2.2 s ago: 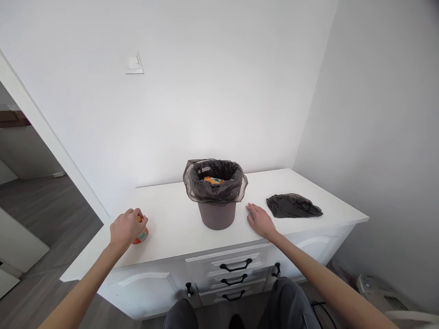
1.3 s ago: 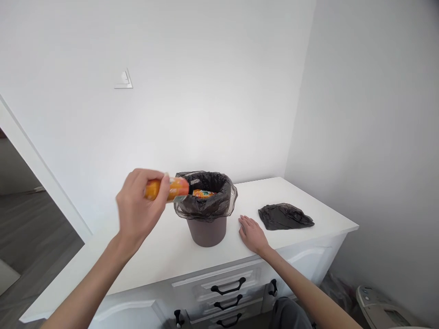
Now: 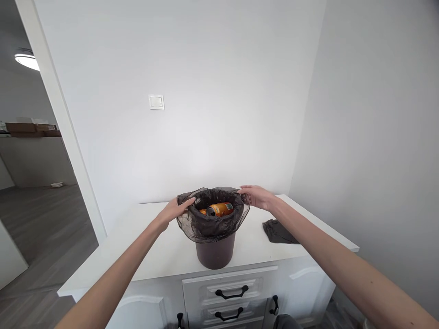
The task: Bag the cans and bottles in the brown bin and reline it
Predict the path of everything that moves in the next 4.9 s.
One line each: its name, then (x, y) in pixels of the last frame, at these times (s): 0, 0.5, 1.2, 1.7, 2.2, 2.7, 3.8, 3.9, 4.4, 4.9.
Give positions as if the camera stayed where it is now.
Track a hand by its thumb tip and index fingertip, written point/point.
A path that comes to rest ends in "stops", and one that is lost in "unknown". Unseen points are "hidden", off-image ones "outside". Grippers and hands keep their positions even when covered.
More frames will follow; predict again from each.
black trash bag with cans and bottles: (214, 216) (214, 192) (213, 197) (214, 197) (210, 198) (210, 202) (215, 207) (213, 203) (212, 182) (170, 185)
left hand: (195, 198)/(190, 199) (173, 177)/(171, 188) (162, 190)/(161, 191) (188, 196)/(190, 194) (177, 165)/(180, 176) (209, 177)/(203, 174) (217, 204)/(211, 195) (216, 187)/(207, 183) (205, 139)/(188, 140) (129, 92)/(97, 89)
right hand: (238, 192)/(240, 187) (254, 171)/(259, 166) (260, 180)/(265, 177) (238, 191)/(234, 186) (232, 158)/(233, 168) (203, 183)/(200, 186) (225, 201)/(220, 203) (224, 186)/(217, 188) (226, 131)/(227, 138) (213, 94)/(211, 112)

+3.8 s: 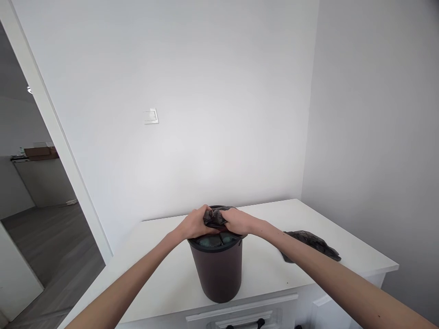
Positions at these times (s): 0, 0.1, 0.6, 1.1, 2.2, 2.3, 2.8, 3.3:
black trash bag with cans and bottles: (217, 230) (214, 226) (209, 206) (145, 229) (204, 275) (204, 265) (205, 269) (209, 269)
left hand: (218, 229)/(211, 217) (215, 209)/(206, 205) (196, 158)/(176, 161) (88, 119)/(39, 124) (182, 200)/(162, 208) (184, 200)/(164, 209) (213, 232)/(205, 218) (221, 233)/(216, 241)
right hand: (228, 223)/(222, 226) (225, 206)/(217, 208) (221, 145)/(222, 152) (192, 110)/(193, 131) (216, 228)/(207, 225) (214, 215)/(210, 218) (205, 204)/(203, 215) (206, 222)/(203, 220)

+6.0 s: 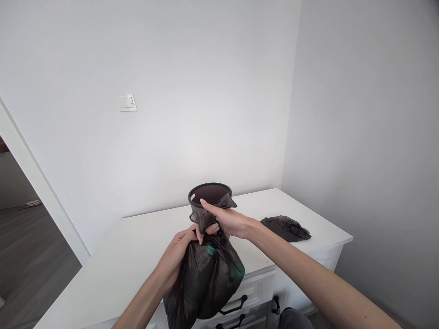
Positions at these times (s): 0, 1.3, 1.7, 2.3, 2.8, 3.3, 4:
black trash bag with cans and bottles: (204, 274) (198, 258) (199, 259) (189, 278) (261, 196) (259, 201) (264, 205)
left hand: (201, 233)/(198, 245) (185, 213)/(189, 213) (170, 226)/(171, 229) (169, 226)/(177, 228) (178, 255)/(176, 258) (181, 257)/(180, 262) (178, 260)/(178, 265)
right hand: (200, 201)/(201, 235) (204, 224)/(189, 219) (227, 235)/(220, 234) (199, 260)/(208, 265) (271, 190)/(273, 195) (256, 204)/(257, 205) (261, 242)/(266, 232)

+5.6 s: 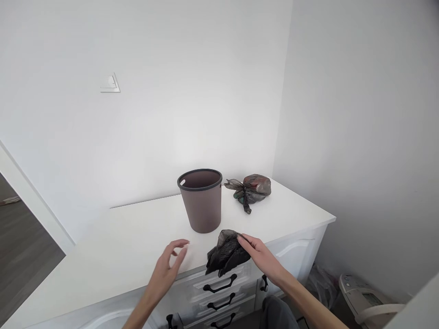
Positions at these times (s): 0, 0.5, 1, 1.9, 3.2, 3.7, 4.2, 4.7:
empty black trash bag: (228, 252) (227, 267) (202, 267) (207, 250) (191, 286) (198, 249) (188, 257) (185, 194)
left hand: (186, 247)/(189, 244) (205, 257)/(208, 259) (166, 239)/(175, 245) (165, 226)/(164, 222) (183, 237)/(187, 219) (125, 242)/(136, 219) (169, 224)/(180, 195) (152, 162)/(156, 150)
right hand: (238, 238)/(231, 244) (241, 222)/(230, 217) (238, 238)/(228, 243) (243, 219)/(232, 221) (208, 258)/(212, 247) (277, 233)/(283, 229) (187, 232)/(176, 219) unknown

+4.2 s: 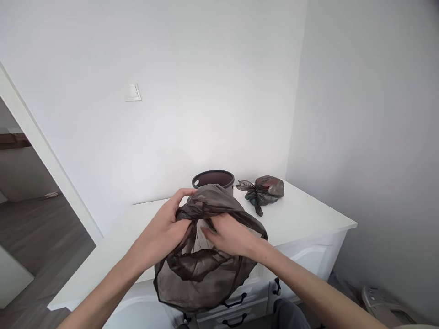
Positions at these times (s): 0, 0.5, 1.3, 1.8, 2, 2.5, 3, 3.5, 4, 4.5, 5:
empty black trash bag: (208, 249) (204, 197) (224, 211) (228, 224) (228, 225) (208, 221) (218, 217) (216, 224) (218, 219) (216, 220) (296, 205)
brown plastic bin: (213, 180) (213, 180) (213, 180) (213, 180) (213, 180) (213, 180) (213, 180) (213, 180) (213, 180) (207, 232) (292, 214)
left hand: (192, 218)/(199, 194) (175, 164)/(178, 153) (191, 194)/(200, 194) (194, 205)/(202, 204) (189, 196)/(197, 196) (165, 183)/(157, 175) (190, 189)/(198, 192) (173, 213)/(177, 209) (191, 262)/(200, 259) (178, 243)/(180, 246) (179, 245)/(181, 248)

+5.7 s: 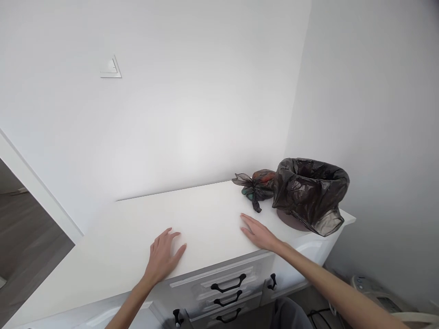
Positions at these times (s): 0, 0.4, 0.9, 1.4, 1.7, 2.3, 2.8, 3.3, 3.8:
left hand: (182, 244)/(180, 236) (188, 227)/(182, 218) (188, 226)/(182, 218) (188, 227)/(181, 216) (188, 227)/(181, 217) (187, 228)/(181, 219) (186, 229)/(181, 219) (187, 229)/(183, 221) (189, 227)/(185, 220)
right hand: (241, 227)/(239, 216) (232, 221)/(230, 211) (233, 221)/(230, 212) (233, 221)/(231, 212) (233, 222)/(230, 212) (233, 223)/(230, 214) (233, 224)/(230, 215) (253, 202)/(253, 191) (250, 201)/(248, 194)

